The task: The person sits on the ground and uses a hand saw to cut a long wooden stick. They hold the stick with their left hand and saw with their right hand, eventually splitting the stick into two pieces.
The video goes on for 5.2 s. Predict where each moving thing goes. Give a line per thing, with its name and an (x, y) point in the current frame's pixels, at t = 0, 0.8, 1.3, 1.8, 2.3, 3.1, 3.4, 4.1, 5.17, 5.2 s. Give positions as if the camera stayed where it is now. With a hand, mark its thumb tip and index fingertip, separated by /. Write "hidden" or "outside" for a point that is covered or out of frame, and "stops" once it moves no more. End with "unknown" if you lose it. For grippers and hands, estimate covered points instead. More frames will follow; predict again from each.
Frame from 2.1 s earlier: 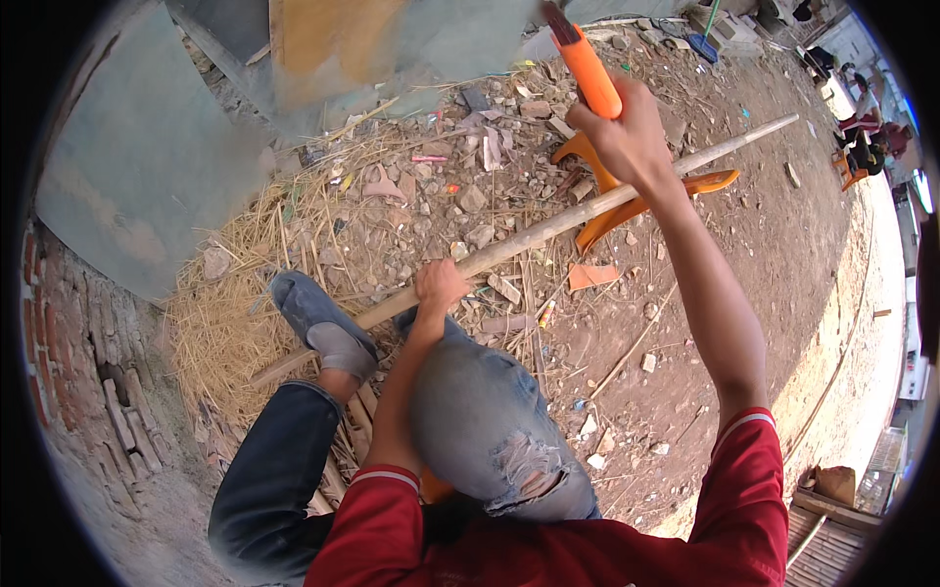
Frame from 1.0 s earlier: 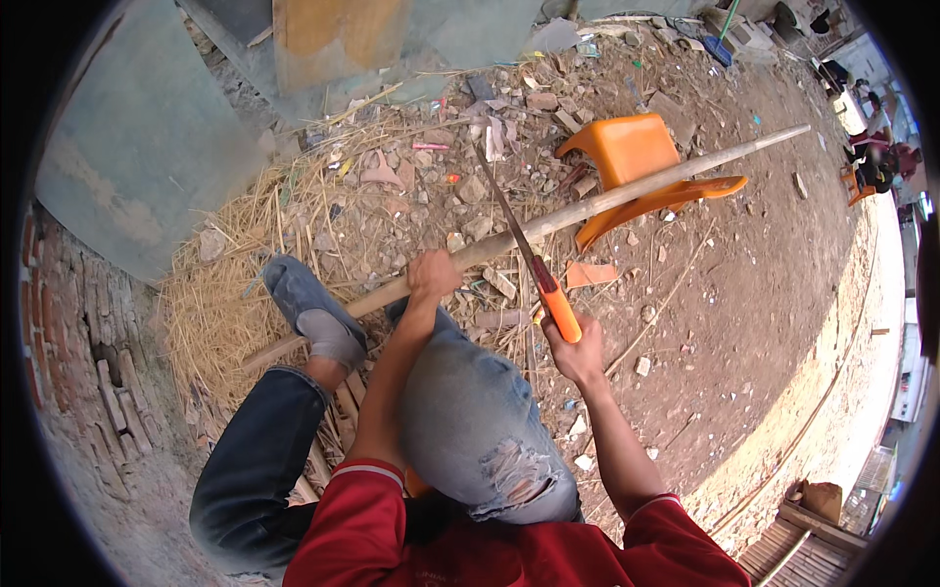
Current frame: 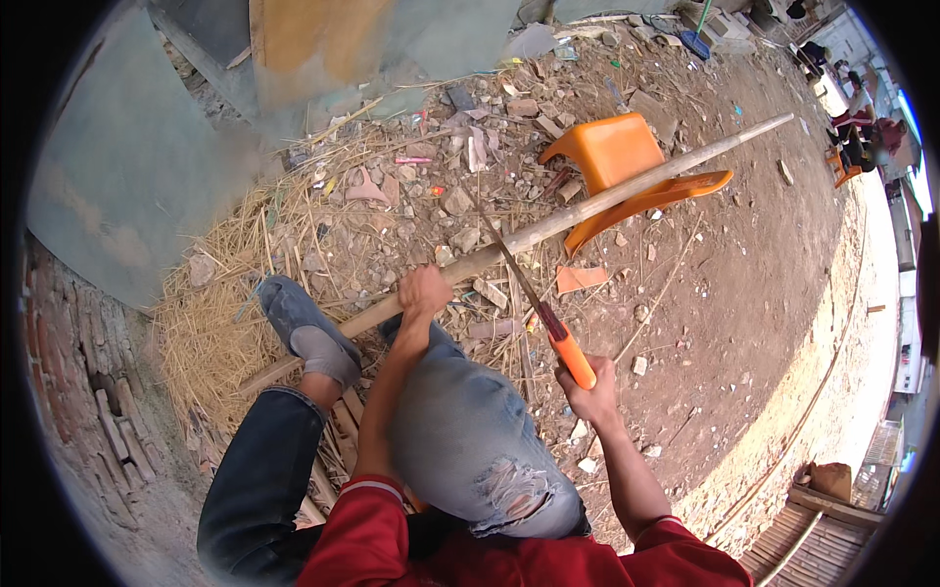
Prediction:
hand saw with orange handle: (535, 299) (552, 353) (523, 295) (516, 269) (565, 211) (550, 349) (505, 267) (527, 229) (502, 251) (503, 253)
long wooden stick: (517, 242) (510, 241) (511, 240) (506, 249) (513, 242) (512, 240) (501, 232) (511, 251) stops
right hand: (561, 369)/(567, 375) (569, 420)/(574, 422) (546, 369)/(552, 376) (552, 336)/(557, 337) (573, 307)/(577, 318) (565, 411)/(571, 417) (526, 327)/(532, 329) (557, 316)/(558, 313) (529, 323)/(535, 329) (533, 320)/(538, 326)

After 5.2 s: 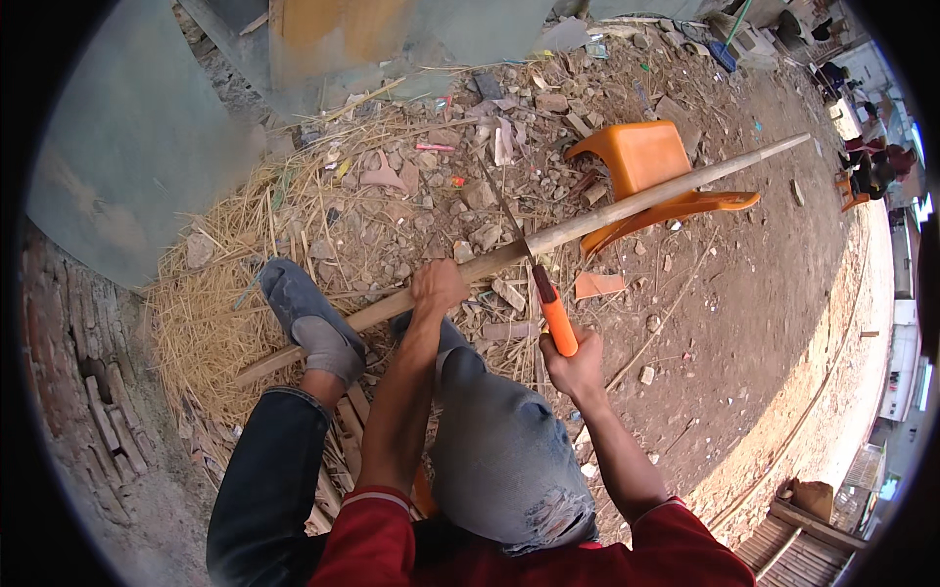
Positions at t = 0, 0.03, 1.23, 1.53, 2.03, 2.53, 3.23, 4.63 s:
hand saw with orange handle: (532, 260) (533, 262) (561, 313) (557, 316) (523, 251) (588, 253) (578, 348) (587, 126)
long wooden stick: (529, 245) (528, 250) (530, 244) (524, 241) (525, 243) (527, 246) (530, 247) (550, 240)
left hand: (458, 290)/(451, 283) (456, 291)/(450, 284) (471, 288)/(455, 263) (463, 287)/(444, 265) (444, 290)/(440, 283) (448, 285)/(445, 280) (448, 289)/(445, 281) (497, 279)/(477, 263)
right hand: (556, 337)/(560, 343) (561, 334)/(564, 340) (584, 392)/(585, 396) (580, 401)/(583, 409) (550, 334)/(558, 344) (613, 366)/(615, 367) (598, 425)/(601, 428) (625, 48)/(608, 53)

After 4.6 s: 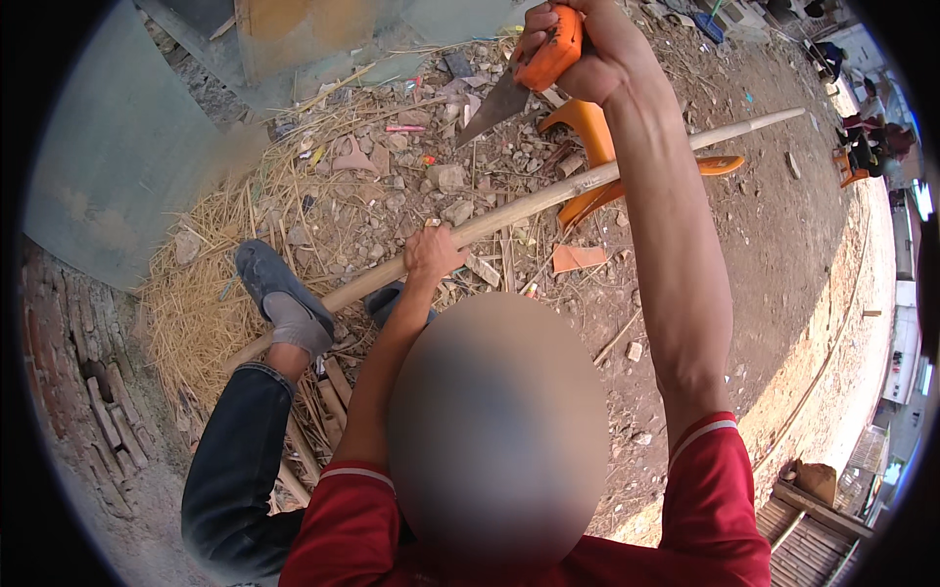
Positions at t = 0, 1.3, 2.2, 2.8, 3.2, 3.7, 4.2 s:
hand saw with orange handle: (517, 82) (518, 286) (543, 312) (528, 291) (540, 310) (504, 248) (521, 309)
left hand: (465, 252)/(444, 237) (440, 249)/(435, 245) stops
right hand: outside/(533, 7) (544, 367)/(544, 366) (567, 391)/(565, 387) (542, 364)/(544, 367) (563, 389)/(563, 392) (538, 340)/(541, 343) (549, 386)/(546, 384)

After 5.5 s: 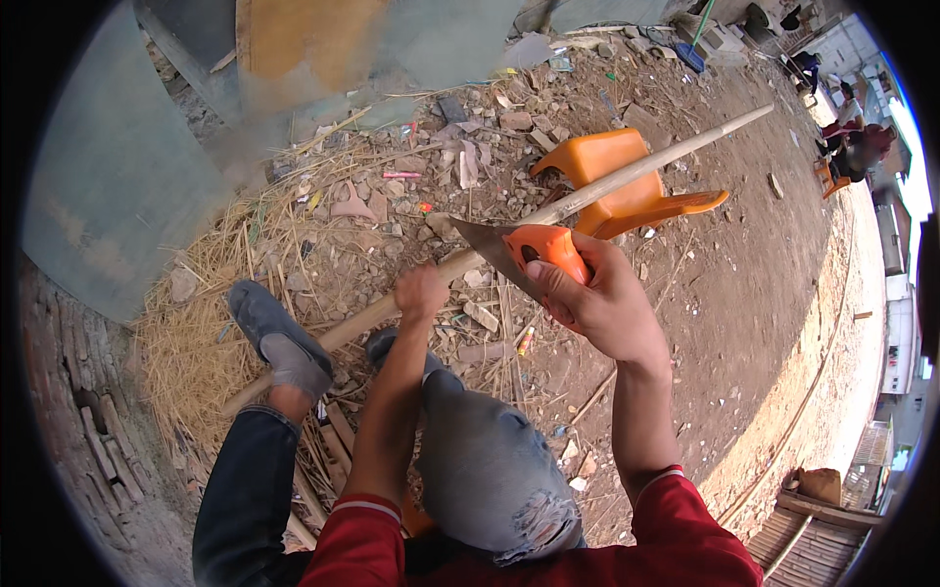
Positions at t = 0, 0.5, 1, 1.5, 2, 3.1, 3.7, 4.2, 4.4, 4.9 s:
hand saw with orange handle: (514, 257) (507, 289) (524, 307) (444, 15) (536, 307) (502, 271) (525, 281) (561, 395) (533, 343) (504, 269)
long wooden stick: (502, 245) (494, 249) (501, 266) (509, 255) (490, 260) (497, 267) (493, 265) (491, 268) (494, 268) (492, 260)
left hand: (432, 281)/(427, 274) (433, 279)/(429, 274) (445, 294)/(443, 285) (448, 295)/(444, 284) (452, 296)/(440, 281) (439, 304)/(437, 295) (441, 303)/(439, 291) (439, 305)/(436, 296) (442, 305)/(438, 297) (437, 294)/(430, 284)
right hand: (532, 277)/(529, 258) (547, 376)/(554, 346) (566, 363)/(573, 352) (536, 164)/(536, 136) (554, 386)/(555, 393) (527, 312)/(528, 318) (558, 360)/(560, 364) (587, 463)/(585, 464) (555, 409)/(555, 412) (538, 320)/(544, 320)

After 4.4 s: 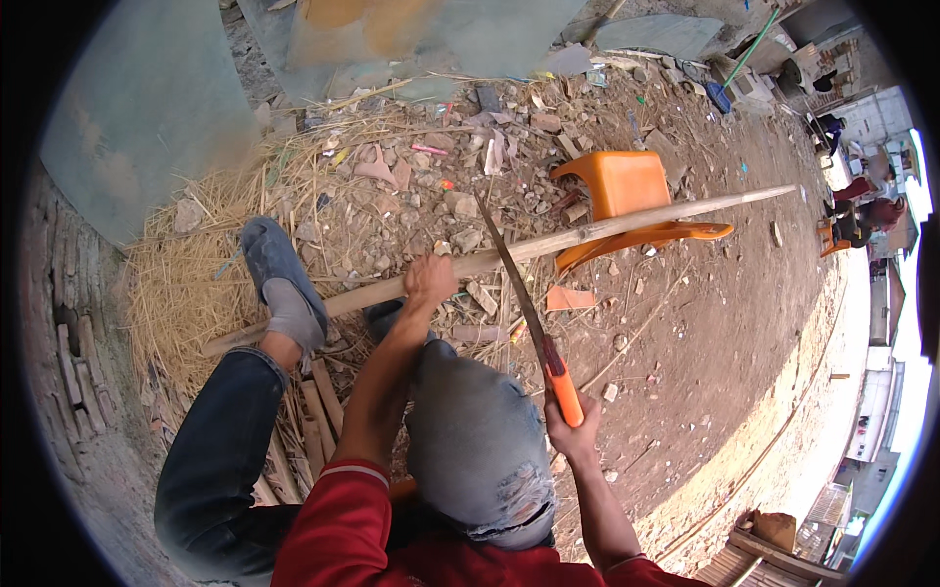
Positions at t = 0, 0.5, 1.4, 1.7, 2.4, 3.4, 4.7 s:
hand saw with orange handle: (536, 329) (527, 250) (562, 399) (607, 305) (678, 238) (544, 342) (603, 180)
long wooden stick: (505, 255) (505, 247) (506, 243) (514, 238) (504, 240) (506, 240) (500, 245)
left hand: (449, 281)/(445, 274) (445, 270)/(440, 260) (444, 270)/(440, 258) (444, 269)/(439, 256) (440, 263)/(436, 255) (442, 270)/(438, 261) (446, 274)/(441, 260)
right hand: (546, 396)/(546, 399) (552, 303)/(555, 305) (574, 471)/(571, 470) (620, 382)/(616, 391) (813, 265)/(751, 215) (554, 411)/(555, 418) (609, 286)/(605, 269)

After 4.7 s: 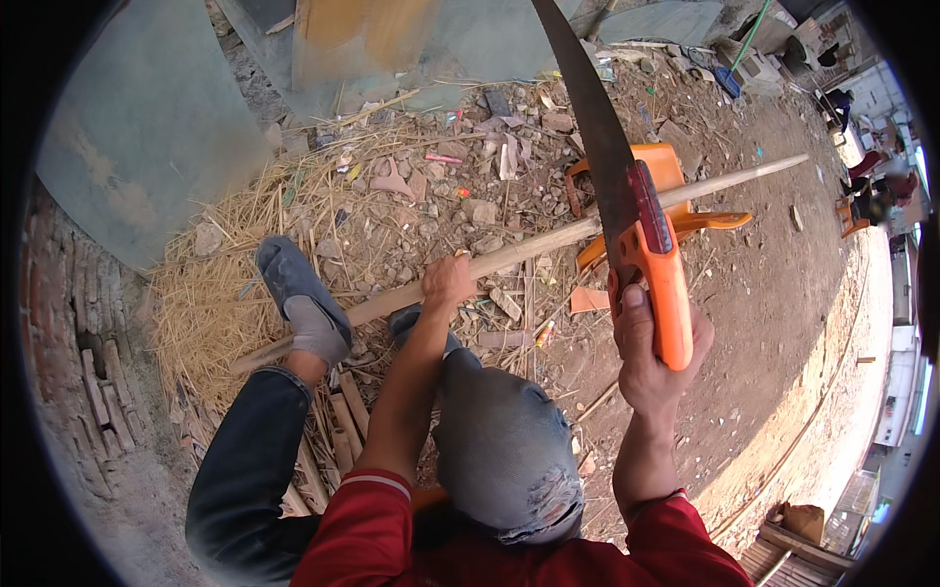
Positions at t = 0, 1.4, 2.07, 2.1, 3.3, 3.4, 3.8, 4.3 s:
hand saw with orange handle: (617, 183) (545, 265) (571, 277) (560, 291) (548, 321) (540, 283) (583, 248) (566, 310)
long wooden stick: (523, 249) (541, 242) (536, 239) (535, 238) (530, 253) (533, 253) stops
right hand: (628, 291)/(624, 274) (570, 321)/(572, 309) (579, 356)/(578, 361) (574, 362)/(574, 367) (561, 393)/(562, 403) (547, 353)/(550, 366) (605, 310)/(606, 309) (580, 381)/(581, 384)

